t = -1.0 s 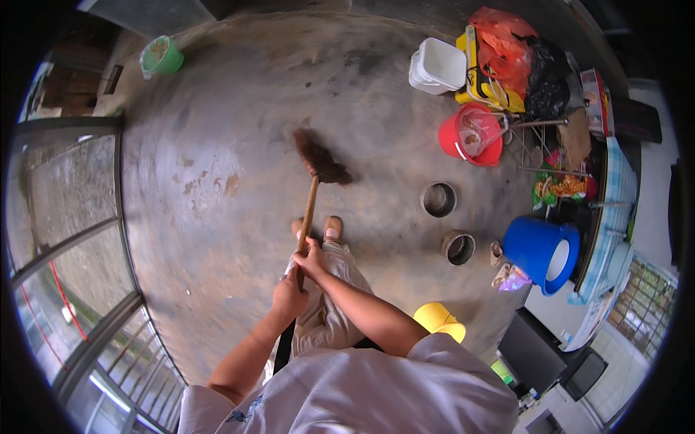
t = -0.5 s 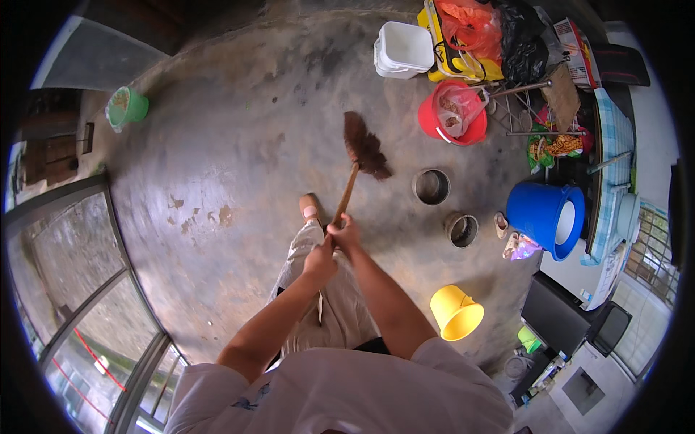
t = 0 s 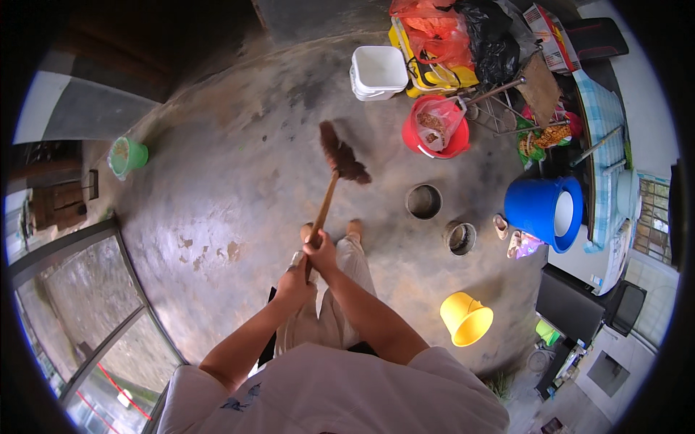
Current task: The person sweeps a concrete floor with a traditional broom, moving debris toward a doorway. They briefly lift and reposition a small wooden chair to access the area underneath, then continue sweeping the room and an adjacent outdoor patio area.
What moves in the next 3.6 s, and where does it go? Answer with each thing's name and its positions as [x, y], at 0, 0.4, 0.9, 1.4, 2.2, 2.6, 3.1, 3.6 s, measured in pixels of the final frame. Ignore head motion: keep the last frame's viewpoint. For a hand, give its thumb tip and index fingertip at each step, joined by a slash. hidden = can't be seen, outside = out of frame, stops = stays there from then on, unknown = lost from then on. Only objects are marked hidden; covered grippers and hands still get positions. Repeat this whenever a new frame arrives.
wooden-handled broom with brown bristles: [331, 188] [382, 156] [347, 145] [330, 199] [354, 276] [420, 286] [436, 302] [393, 230]
left hand: [308, 280]/[306, 252] [358, 222]/[358, 201] [358, 232]/[346, 211] [349, 282]/[337, 264] [362, 345]/[356, 330] [413, 345]/[410, 334] [432, 353]/[427, 345] [429, 285]/[422, 278]
right hand: [306, 243]/[322, 230] [359, 195]/[370, 187] [342, 205]/[351, 188] [331, 256]/[339, 236] [345, 313]/[351, 300] [398, 317]/[402, 306] [412, 330]/[414, 321] [418, 275]/[413, 257]

